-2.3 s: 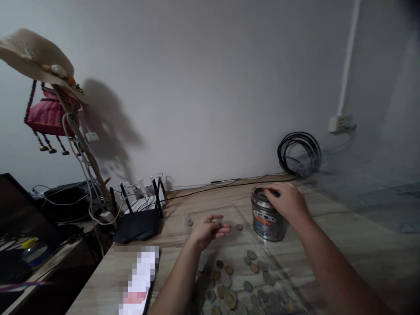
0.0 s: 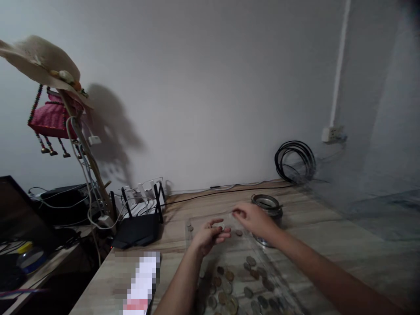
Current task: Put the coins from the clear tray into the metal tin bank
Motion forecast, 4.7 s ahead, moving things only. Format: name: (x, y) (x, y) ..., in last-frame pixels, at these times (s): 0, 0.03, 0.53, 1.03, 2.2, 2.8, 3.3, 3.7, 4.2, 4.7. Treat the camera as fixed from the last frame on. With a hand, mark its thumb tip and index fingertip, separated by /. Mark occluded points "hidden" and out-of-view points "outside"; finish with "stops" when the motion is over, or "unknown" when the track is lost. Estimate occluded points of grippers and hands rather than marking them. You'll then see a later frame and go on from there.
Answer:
silver coin: hidden hidden (229, 213) (254, 196) hidden hidden hidden hidden hidden hidden
left hand: (223, 228)/(223, 220) (223, 228)/(223, 220) (222, 232)/(224, 221) (224, 229)/(224, 220) (208, 214)/(219, 219) (204, 214)/(214, 217) (197, 209)/(215, 208) (210, 213)/(222, 216) (229, 256)/(232, 257) outside/(230, 309)
right hand: (236, 212)/(233, 211) (233, 216)/(228, 214) (234, 212)/(230, 212) (252, 200)/(248, 199) (219, 233)/(212, 232) (268, 197)/(266, 199) (209, 230)/(204, 229) (266, 197)/(264, 199) (250, 238)/(247, 237) outside/(225, 308)

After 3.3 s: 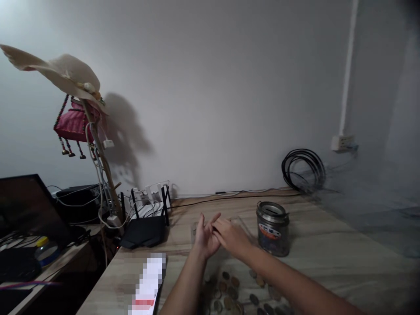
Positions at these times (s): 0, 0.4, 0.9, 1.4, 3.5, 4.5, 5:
handful of coins: hidden hidden hidden hidden (212, 276) (231, 310) (221, 292)
left hand: (204, 213)/(221, 214) (217, 218)/(229, 222) (235, 263)/(238, 264) outside (215, 268)/(212, 265) outside (225, 273)/(222, 281)
right hand: (216, 234)/(210, 233) (273, 206)/(271, 207) (256, 245)/(253, 244) outside outside/(251, 301) (291, 314)/outside (269, 306)/(268, 303)

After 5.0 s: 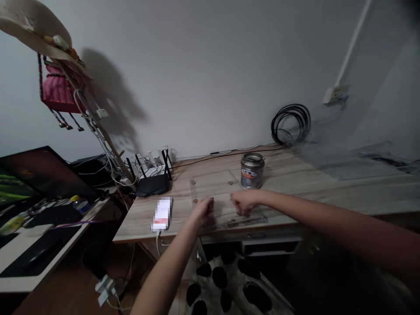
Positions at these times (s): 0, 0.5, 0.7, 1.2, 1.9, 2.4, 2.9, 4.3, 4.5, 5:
handful of coins: (211, 208) (212, 198) (207, 189) (210, 178) (207, 181) (210, 181) (214, 183) (210, 181) stops
silver coin: hidden (218, 181) (249, 152) hidden hidden hidden hidden hidden hidden hidden
left hand: (214, 199)/(212, 203) (213, 193)/(216, 190) (210, 185)/(212, 181) (215, 170)/(216, 173) (211, 177)/(215, 175) (217, 175)/(216, 173) (222, 179)/(222, 172) (214, 178)/(216, 174) (214, 177)/(217, 175) (212, 172)/(219, 174)
right hand: (241, 211)/(240, 210) (220, 180)/(220, 182) (249, 154)/(247, 154) (221, 166)/(218, 165) (253, 151)/(252, 151) (254, 154)/(254, 155) (217, 177)/(217, 183) (252, 153)/(251, 154) (251, 153)/(250, 155) (245, 151)/(242, 151)

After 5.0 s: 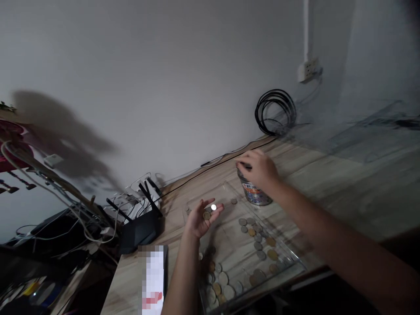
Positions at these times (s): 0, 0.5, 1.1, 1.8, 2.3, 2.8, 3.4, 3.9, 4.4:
silver coin: (213, 207) (211, 210) (247, 166) hidden hidden hidden hidden hidden hidden
left hand: (205, 200)/(215, 200) (206, 201)/(218, 201) (204, 201)/(215, 199) (203, 200)/(215, 200) (203, 201)/(213, 200) (192, 197)/(209, 193) (193, 196)/(207, 193) (187, 210)/(191, 206) (199, 242)/(196, 232)
right hand: (237, 165)/(234, 165) (224, 187)/(220, 190) (249, 162)/(248, 162) (228, 178)/(227, 179) (249, 163)/(249, 165) (212, 220)/(208, 219) (248, 160)/(247, 160) (232, 181)/(230, 181) unknown

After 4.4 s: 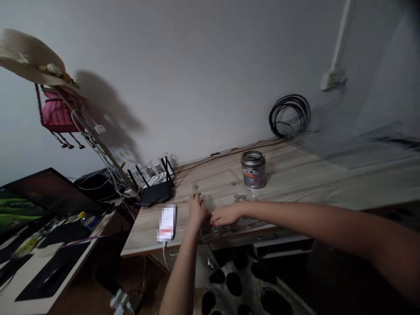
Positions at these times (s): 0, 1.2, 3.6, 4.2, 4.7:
handful of coins: hidden (228, 206) (219, 210) stops
left hand: (204, 200)/(203, 194) (232, 201)/(237, 205) (217, 203)/(216, 202) (218, 202)/(218, 201) (221, 201)/(221, 200)

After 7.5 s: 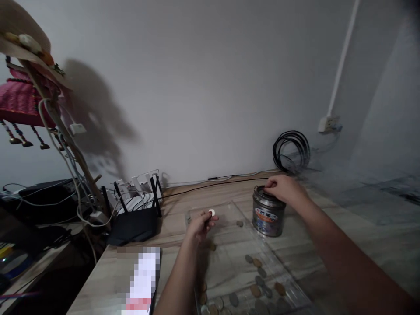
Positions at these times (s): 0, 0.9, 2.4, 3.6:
silver coin: (212, 213) (265, 185) hidden hidden
left hand: (211, 212)/(211, 213) (212, 216)/(216, 214) (208, 216)/(210, 211) (216, 220)/(218, 214)

